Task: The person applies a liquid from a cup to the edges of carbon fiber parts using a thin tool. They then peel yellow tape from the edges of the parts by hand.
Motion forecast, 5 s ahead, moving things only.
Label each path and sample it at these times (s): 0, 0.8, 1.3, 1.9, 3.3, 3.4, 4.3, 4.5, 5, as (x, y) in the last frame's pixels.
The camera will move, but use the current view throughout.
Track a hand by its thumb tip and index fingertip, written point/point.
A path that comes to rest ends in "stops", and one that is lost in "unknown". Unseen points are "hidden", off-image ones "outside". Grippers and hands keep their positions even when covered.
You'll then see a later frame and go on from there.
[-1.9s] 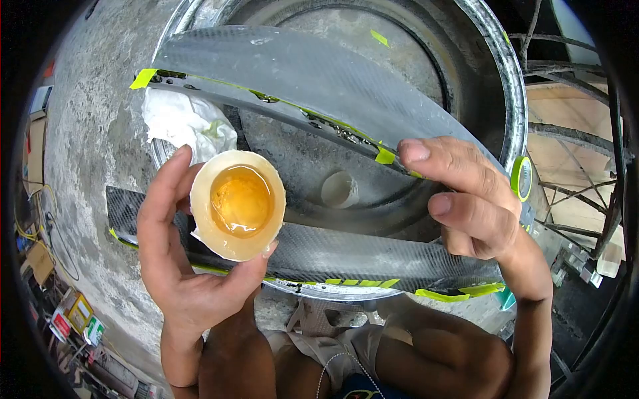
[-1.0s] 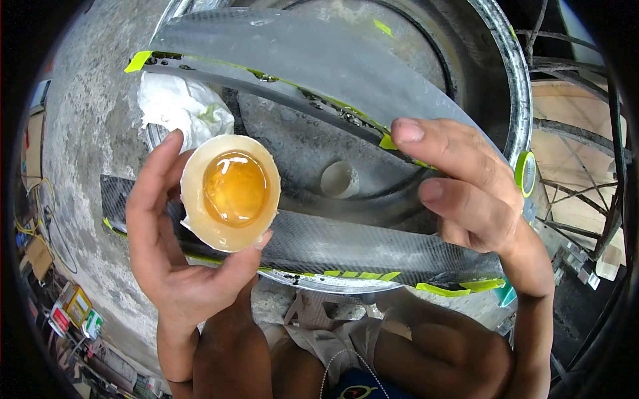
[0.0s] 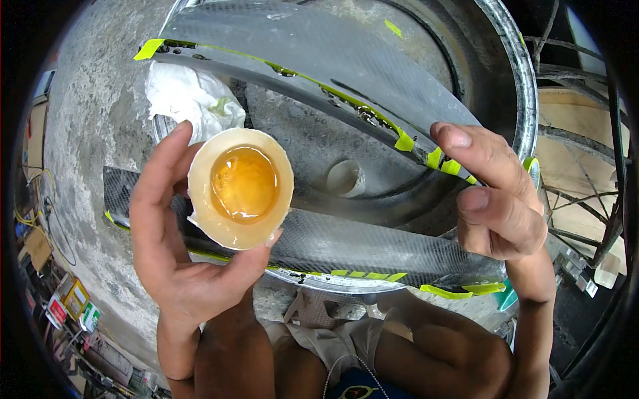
paper cup of amber resin: (241, 189) (252, 187) (253, 186) (250, 187) (233, 197) (238, 197) (233, 199) (233, 200) (253, 196)
thin metal spatula with taped handle: (389, 112) (423, 158) (432, 159) (436, 168) (488, 189) (477, 188) (463, 182) (476, 190) (427, 183)
left hand: (260, 226)/(178, 125) (269, 222)/(190, 120) (273, 223)/(190, 118) (274, 225)/(187, 122) (261, 225)/(163, 137) (267, 225)/(168, 135) (264, 227)/(160, 140) (264, 228)/(159, 140) (290, 232)/(177, 135)
right hand: (456, 186)/(469, 188) (458, 226)/(477, 222) (466, 222)/(483, 223) (466, 235)/(479, 236) (515, 214)/(518, 196) (508, 210)/(508, 193) (495, 202)/(495, 189) (500, 226)/(505, 216) (453, 251)/(456, 243)

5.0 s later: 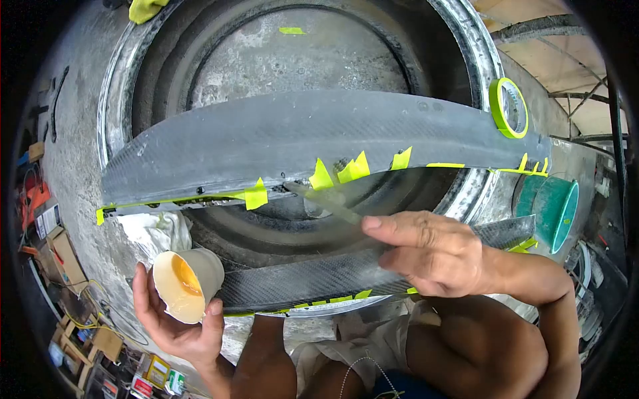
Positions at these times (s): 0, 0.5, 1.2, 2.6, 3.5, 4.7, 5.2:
paper cup of amber resin: (187, 283) (190, 281) (188, 283) (262, 265) (261, 259) (249, 266) (247, 268)
thin metal spatula with taped handle: (329, 204) (325, 212) (343, 201) (308, 264) (370, 190) (349, 196) (347, 198)
left hand: (217, 298)/(135, 267) (220, 296)/(136, 265) (218, 300)/(138, 265) (276, 277)/(217, 240) (273, 274)/(209, 229) (266, 279)/(198, 238) (263, 282)/(195, 240)
right hand: (396, 263)/(392, 256) (389, 269)/(387, 259) (414, 248)/(408, 246) (383, 300)/(380, 295) (422, 187)/(423, 180) (391, 208)/(396, 195) (392, 214)/(402, 205)

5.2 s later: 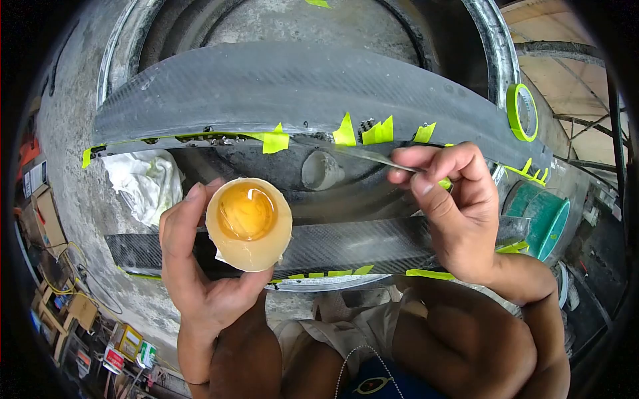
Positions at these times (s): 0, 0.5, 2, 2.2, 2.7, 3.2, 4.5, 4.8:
paper cup of amber resin: (249, 224) (248, 225) (237, 228) (223, 229) (193, 244) outside outside (418, 392)
thin metal spatula with taped handle: (374, 158) (369, 165) (402, 168) (466, 132) (538, 109) (615, 284) (557, 169) (577, 187)
left hand: (262, 244)/(195, 181) (261, 244)/(195, 183) (260, 247)/(179, 188) (250, 249)/(163, 194) (221, 257)/(125, 219) unknown
right hand: (419, 180)/(430, 172) (412, 202)/(424, 197) (446, 180)/(453, 172) (511, 158)/(519, 147) (584, 164)/(578, 118) unknown

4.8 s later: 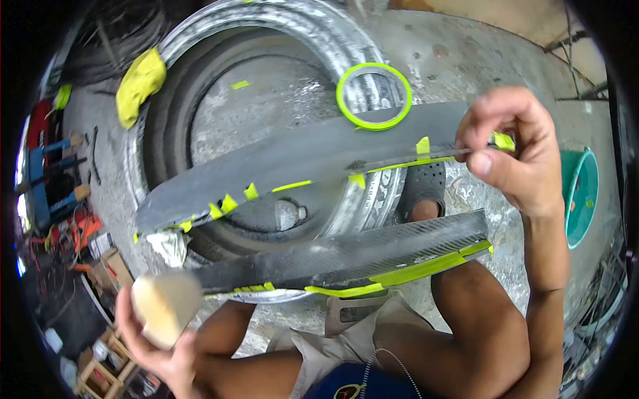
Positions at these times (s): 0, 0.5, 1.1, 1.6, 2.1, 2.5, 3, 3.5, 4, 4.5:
paper cup of amber resin: (165, 307) (319, 234) (329, 224) (331, 209) (319, 211) (306, 211) (299, 210) (303, 212) (297, 213) (287, 218)
thin metal spatula with taped handle: (434, 156) (353, 240) (396, 210) (415, 165) (409, 164) (409, 168) (403, 171) (414, 177) (429, 126) (438, 87)
left hand: (184, 327)/(123, 284) (319, 250)/(293, 213) (330, 243)/(303, 201) (327, 233)/(305, 182) (319, 235)/(293, 186) (313, 232)/(277, 187) (309, 230)/(270, 187) (311, 232)/(273, 187) (309, 233)/(266, 189) (300, 236)/(255, 194)
right hand: (465, 166)/(464, 104) (413, 271)/(398, 260) (427, 218)/(441, 182) (440, 160)/(445, 138) (422, 165)/(429, 144) (420, 174)/(427, 151) (417, 181)/(424, 161) (420, 185)/(424, 163) (514, 114)/(507, 105) (373, 191)/(370, 161)

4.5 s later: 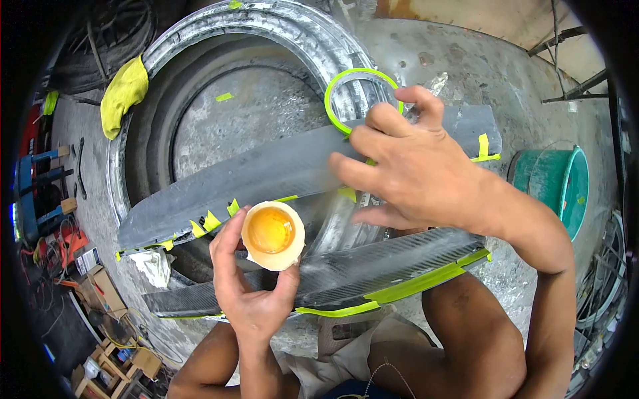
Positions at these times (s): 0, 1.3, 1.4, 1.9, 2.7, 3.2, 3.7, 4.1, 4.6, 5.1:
paper cup of amber resin: (273, 235) (261, 256) (275, 258) (340, 248) (408, 243) (470, 248) (460, 247) (424, 248) (403, 241) (402, 240)
thin metal spatula with taped handle: (431, 90) (554, 179) (563, 180) (559, 161) (503, 243) (526, 215) (522, 235) (515, 233) stops
left hand: (288, 255)/(238, 211) (291, 270)/(224, 231) (305, 272)/(235, 233) (358, 265)/(307, 223) (401, 261)/(396, 222) (448, 264)/(470, 213) (437, 270)/(464, 216) (421, 271)/(411, 210) (414, 266)/(370, 202) (415, 267)/(367, 202)
right hand: (365, 204)/(362, 171) (517, 177)/(514, 146) (564, 191)/(552, 139) (578, 175)/(572, 149) (492, 250)/(511, 217) (557, 202)/(548, 181) (547, 228)/(543, 207) (537, 226)/(536, 205) (535, 231)/(536, 208) (542, 232)/(541, 204)

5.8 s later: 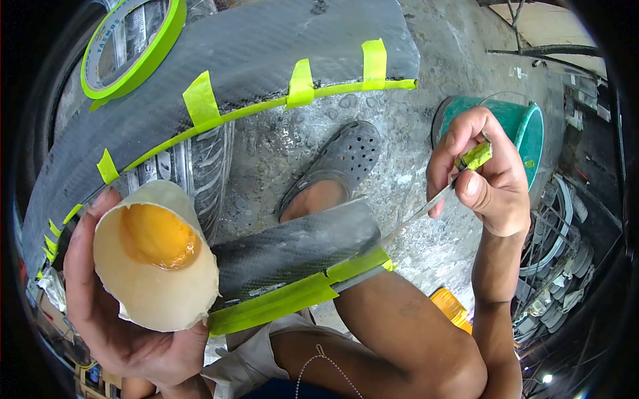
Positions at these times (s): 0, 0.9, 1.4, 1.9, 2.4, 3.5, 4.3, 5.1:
paper cup of amber resin: (156, 256) (226, 279) (131, 226) (182, 197) (189, 203) (236, 236) (196, 246) (147, 252)
thin metal spatula with taped handle: (437, 197) (411, 253) (80, 185) (118, 133) (158, 143) (351, 275) (267, 192) (120, 169)
short strip of yellow tape: (356, 265) (356, 265) (356, 265) (361, 258) (371, 255) (363, 191) (386, 197) (364, 270)
left hand: (199, 291)/(76, 209) (256, 305)/(137, 220) (182, 266)/(58, 201) (229, 248)/(100, 157) (234, 244)/(108, 160) (263, 288)/(148, 210) (252, 278)/(110, 187) (200, 288)/(70, 213)
right hand: (467, 182)/(449, 138) (374, 362)/(413, 164) (412, 262)/(418, 218) (398, 259)/(406, 251) (408, 238)/(408, 227) (399, 210)/(399, 187) (409, 209)/(403, 186) (406, 266)/(393, 263)

